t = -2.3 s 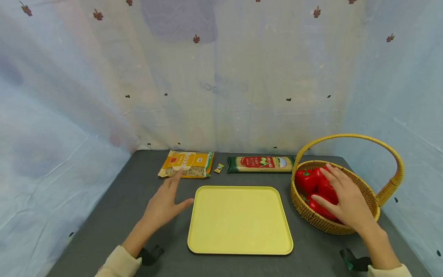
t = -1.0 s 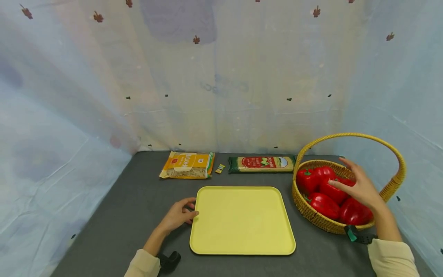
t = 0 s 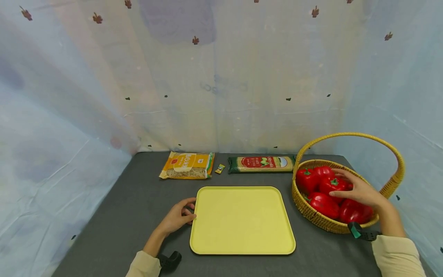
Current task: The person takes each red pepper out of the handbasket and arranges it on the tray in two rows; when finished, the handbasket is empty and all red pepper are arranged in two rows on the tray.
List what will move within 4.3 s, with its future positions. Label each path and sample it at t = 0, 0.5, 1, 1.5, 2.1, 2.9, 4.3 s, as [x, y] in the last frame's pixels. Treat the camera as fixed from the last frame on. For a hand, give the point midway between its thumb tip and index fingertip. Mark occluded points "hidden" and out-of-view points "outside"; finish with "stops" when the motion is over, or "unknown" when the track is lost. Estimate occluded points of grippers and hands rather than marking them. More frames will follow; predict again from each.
red bell pepper: [333, 187] [333, 186] [333, 179] [299, 176] [250, 179] [216, 186] [209, 189]
right hand: [331, 182] [331, 183] [333, 174] [300, 174] [251, 176] [216, 186] [209, 186]

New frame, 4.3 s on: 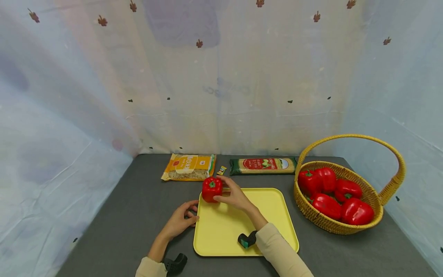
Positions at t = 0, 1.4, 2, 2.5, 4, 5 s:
right hand: [212, 187] [254, 181] [304, 170] [323, 159] [324, 172] [329, 171]

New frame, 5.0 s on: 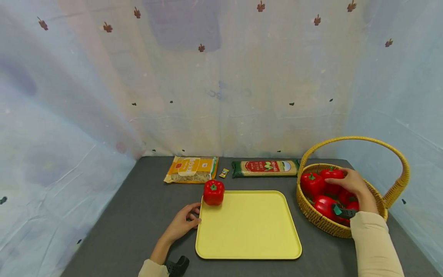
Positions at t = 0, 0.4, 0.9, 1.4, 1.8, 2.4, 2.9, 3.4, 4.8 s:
red bell pepper: [332, 180] [336, 171] [335, 172] [302, 182] [273, 181] [252, 185] [246, 190] stops
right hand: [332, 174] [338, 165] [333, 170] [301, 181] [271, 178] [247, 183] [242, 186] [240, 188] [243, 184]

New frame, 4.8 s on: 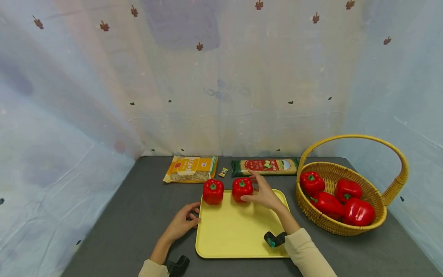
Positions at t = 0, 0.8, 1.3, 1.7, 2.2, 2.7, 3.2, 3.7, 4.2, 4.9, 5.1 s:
red bell pepper: [312, 183] [312, 183] [312, 183] [312, 183] [312, 183] [312, 183] [317, 177] [324, 168] [306, 175] [273, 184] [272, 185]
right hand: [242, 183] [303, 174] [320, 165] [316, 168] [313, 176] [313, 180] [318, 173] [327, 165] [311, 175] [272, 184] [271, 184]

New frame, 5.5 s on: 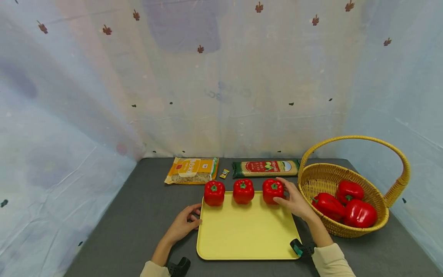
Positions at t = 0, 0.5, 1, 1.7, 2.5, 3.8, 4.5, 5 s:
red bell pepper: [350, 192] [350, 192] [350, 192] [350, 192] [350, 192] [344, 191] [335, 189] [335, 181]
right hand: [273, 189] [274, 188] [273, 187] [291, 179] [335, 166] [335, 182] [335, 188] [338, 179]

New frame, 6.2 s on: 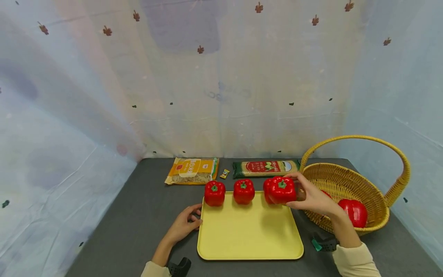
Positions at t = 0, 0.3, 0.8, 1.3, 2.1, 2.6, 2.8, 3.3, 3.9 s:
red bell pepper: [281, 190] [252, 195] [227, 203] [215, 213] [211, 217] stops
right hand: [284, 190] [254, 196] [227, 205] [215, 215] [211, 218] [211, 218] [211, 217] [230, 210] [293, 188]

